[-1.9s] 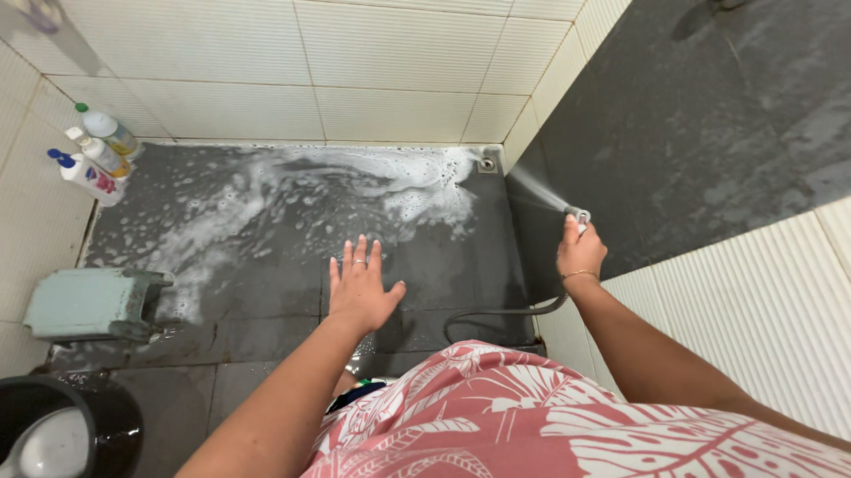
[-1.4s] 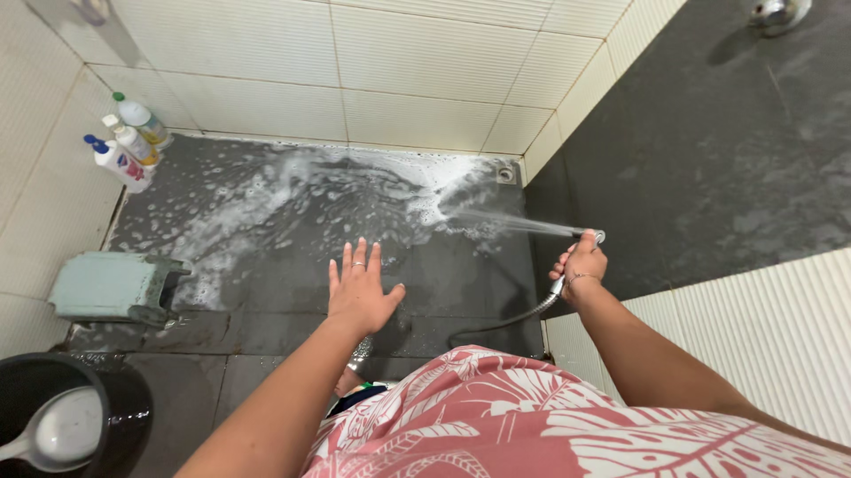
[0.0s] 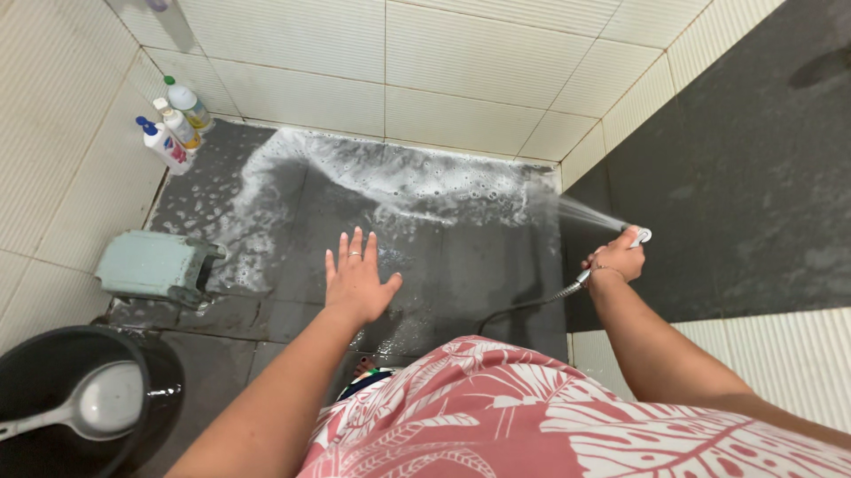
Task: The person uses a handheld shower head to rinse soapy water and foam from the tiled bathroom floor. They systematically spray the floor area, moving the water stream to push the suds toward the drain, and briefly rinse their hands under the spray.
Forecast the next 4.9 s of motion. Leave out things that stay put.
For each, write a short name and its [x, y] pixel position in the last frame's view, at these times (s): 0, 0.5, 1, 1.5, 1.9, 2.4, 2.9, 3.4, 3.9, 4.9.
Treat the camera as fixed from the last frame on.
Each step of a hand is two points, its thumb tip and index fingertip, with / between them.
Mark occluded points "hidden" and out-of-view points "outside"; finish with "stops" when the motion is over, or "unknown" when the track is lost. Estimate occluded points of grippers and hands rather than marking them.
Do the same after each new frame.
chrome handheld spray head with hose: [617, 252] [605, 246] [560, 220] [519, 213] [581, 228] [528, 253] [602, 253] [639, 247] [618, 240] [517, 228]
left hand: [398, 279]/[367, 234] [417, 293]/[380, 254] [416, 308]/[372, 276] [407, 316]/[360, 287] [413, 311]/[369, 280] [459, 280]/[429, 256] [440, 294]/[412, 273] [444, 296]/[415, 274] [431, 305]/[397, 270] [397, 327]/[353, 292]
right hand: [637, 226]/[612, 246] [628, 221]/[603, 238] [582, 192]/[560, 210] [531, 182]/[515, 203] [593, 199]/[577, 224] [538, 229]/[521, 232] [617, 233]/[601, 230] [664, 230]/[642, 222] [641, 219]/[622, 213] [534, 204]/[513, 205]

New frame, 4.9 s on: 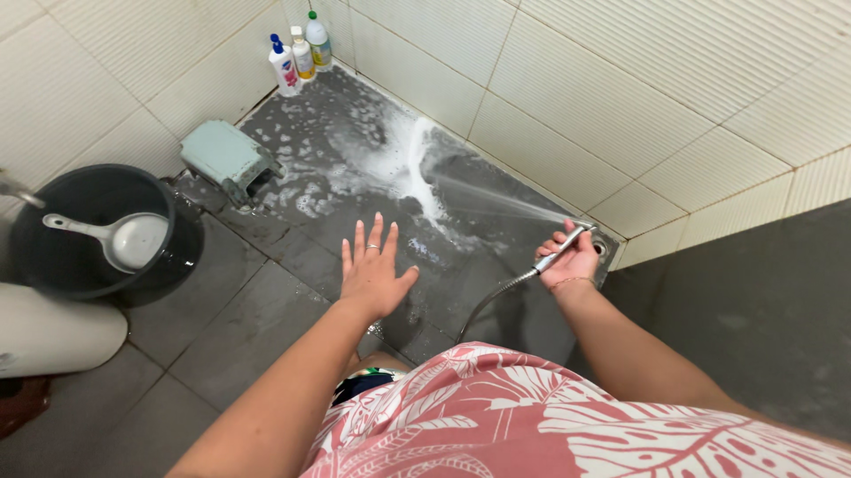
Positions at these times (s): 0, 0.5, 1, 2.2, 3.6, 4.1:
chrome handheld spray head with hose: [562, 246] [539, 242] [650, 298] [577, 232] [480, 201] [615, 257]
left hand: [416, 273]/[391, 224] [412, 274]/[387, 228] [431, 272]/[411, 224] [404, 270]/[380, 233] [383, 273]/[357, 241] [397, 271]/[371, 238]
right hand: [589, 231]/[569, 222] [556, 219]/[535, 217] [678, 289]/[657, 282] [596, 219]/[584, 213] [493, 175]/[474, 179] [636, 238]/[616, 236]

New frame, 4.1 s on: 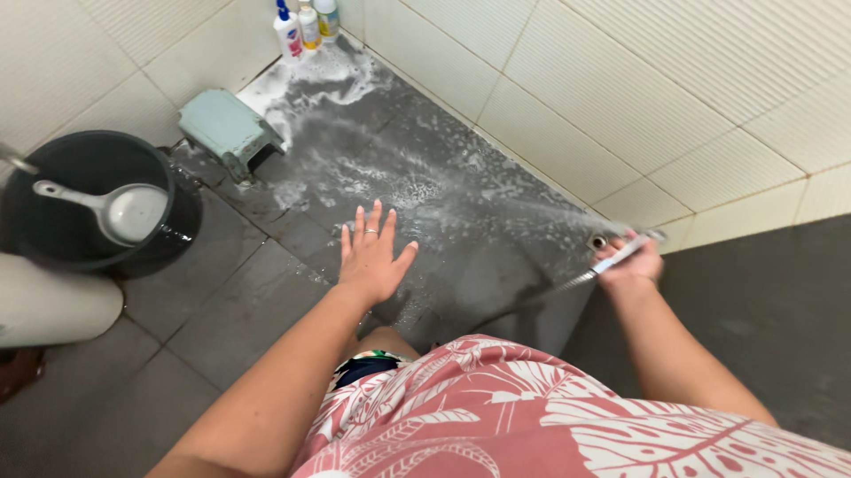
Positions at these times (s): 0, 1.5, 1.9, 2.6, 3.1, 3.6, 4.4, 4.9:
chrome handheld spray head with hose: [625, 252] [606, 199] [577, 194] [515, 204] [539, 221] [618, 218] [566, 196] [536, 200]
left hand: [414, 246]/[389, 210] [410, 252]/[382, 215] [406, 254]/[377, 217] [402, 257]/[374, 220] [403, 255]/[377, 220] [409, 253]/[383, 216] [406, 255]/[380, 218] [405, 258]/[377, 221]
right hand: [648, 235]/[629, 231] [634, 190]/[613, 181] [603, 182]/[583, 174] [538, 187]/[514, 185] [564, 199]/[538, 200] [652, 215]/[626, 204] [597, 186]/[571, 175] [564, 185]/[538, 179]

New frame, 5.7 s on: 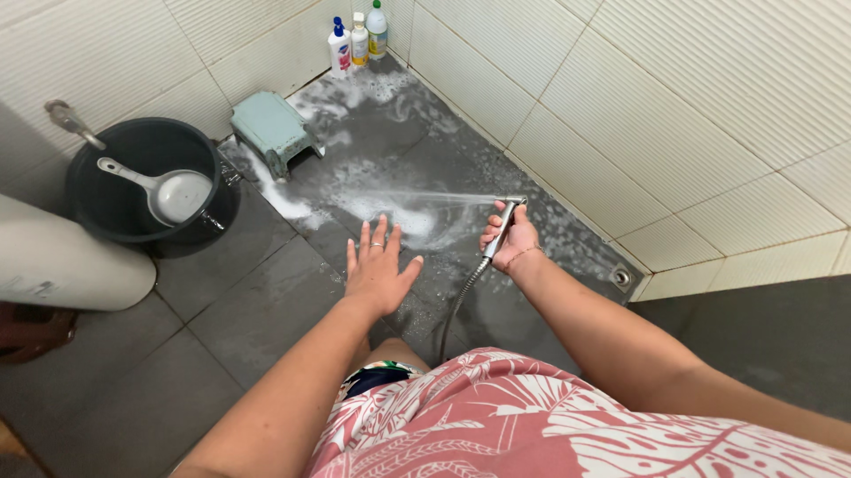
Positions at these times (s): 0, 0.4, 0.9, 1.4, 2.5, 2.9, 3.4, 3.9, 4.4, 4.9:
chrome handheld spray head with hose: [501, 227] [494, 216] [472, 262] [474, 255] [464, 225] [462, 220] [474, 215] [498, 204] [505, 202] [537, 192]
right hand: [525, 204]/[498, 203] [511, 186]/[482, 194] [473, 241]/[451, 250] [481, 236]/[451, 243] [475, 206]/[443, 207] [474, 200]/[439, 202] [491, 196]/[454, 194] [517, 183]/[482, 179] [524, 183]/[490, 177] [560, 170]/[526, 164]

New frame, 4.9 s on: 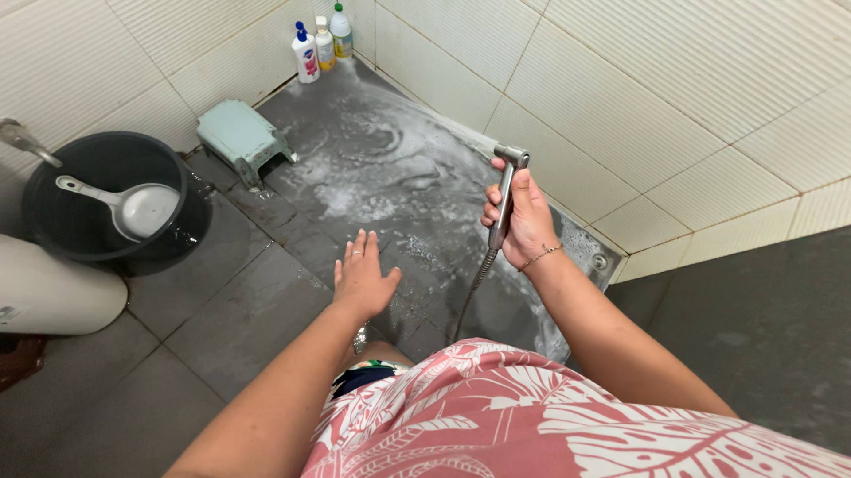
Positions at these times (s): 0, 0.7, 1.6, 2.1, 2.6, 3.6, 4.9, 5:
chrome handheld spray head with hose: [505, 190] [493, 202] [507, 182] [509, 185] [524, 179] [512, 189] [523, 198] [529, 196]
right hand: [525, 168]/[493, 164] [510, 178]/[476, 177] [530, 161]/[495, 156] [533, 163]/[500, 159] [549, 158]/[515, 151] [534, 168]/[500, 163] [543, 175]/[511, 172] [551, 174]/[518, 170]

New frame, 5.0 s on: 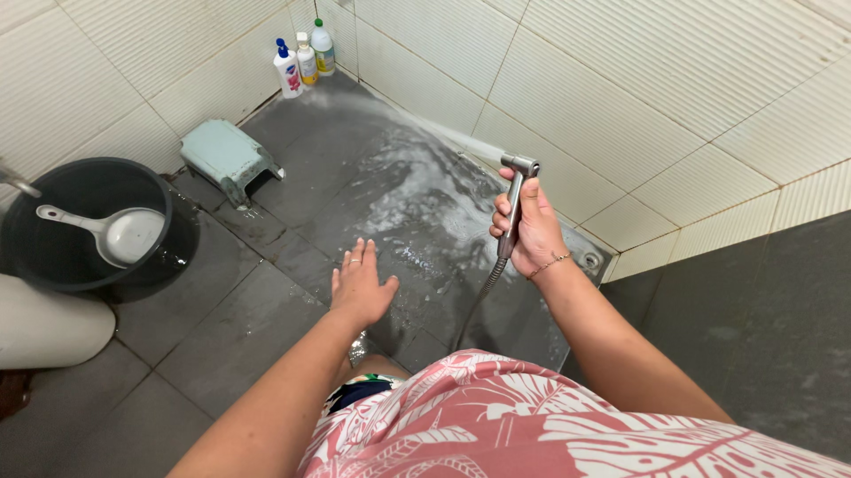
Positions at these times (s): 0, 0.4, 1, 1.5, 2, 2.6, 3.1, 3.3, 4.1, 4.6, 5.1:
chrome handheld spray head with hose: [515, 199] [504, 202] [504, 203] [503, 206] [516, 218] [517, 237] [511, 253] [505, 272] [433, 263] [432, 257] [433, 255]
left hand: [394, 281]/[367, 240] [396, 280]/[369, 240] [396, 279]/[370, 239] [398, 279]/[372, 239] [401, 280]/[378, 237] [399, 270]/[381, 226] [397, 271]/[384, 225] [403, 269]/[391, 224] [406, 226]/[414, 229] [411, 220]/[412, 227] [418, 225]/[423, 225]
right hand: [534, 177]/[502, 174] [522, 178]/[490, 179] [521, 180]/[490, 180] [520, 180]/[487, 181] [531, 194]/[499, 198] [524, 211]/[496, 223] [520, 231]/[492, 236] [507, 252]/[481, 255] [433, 264]/[419, 263] [432, 259]/[420, 258] [432, 256]/[419, 258]

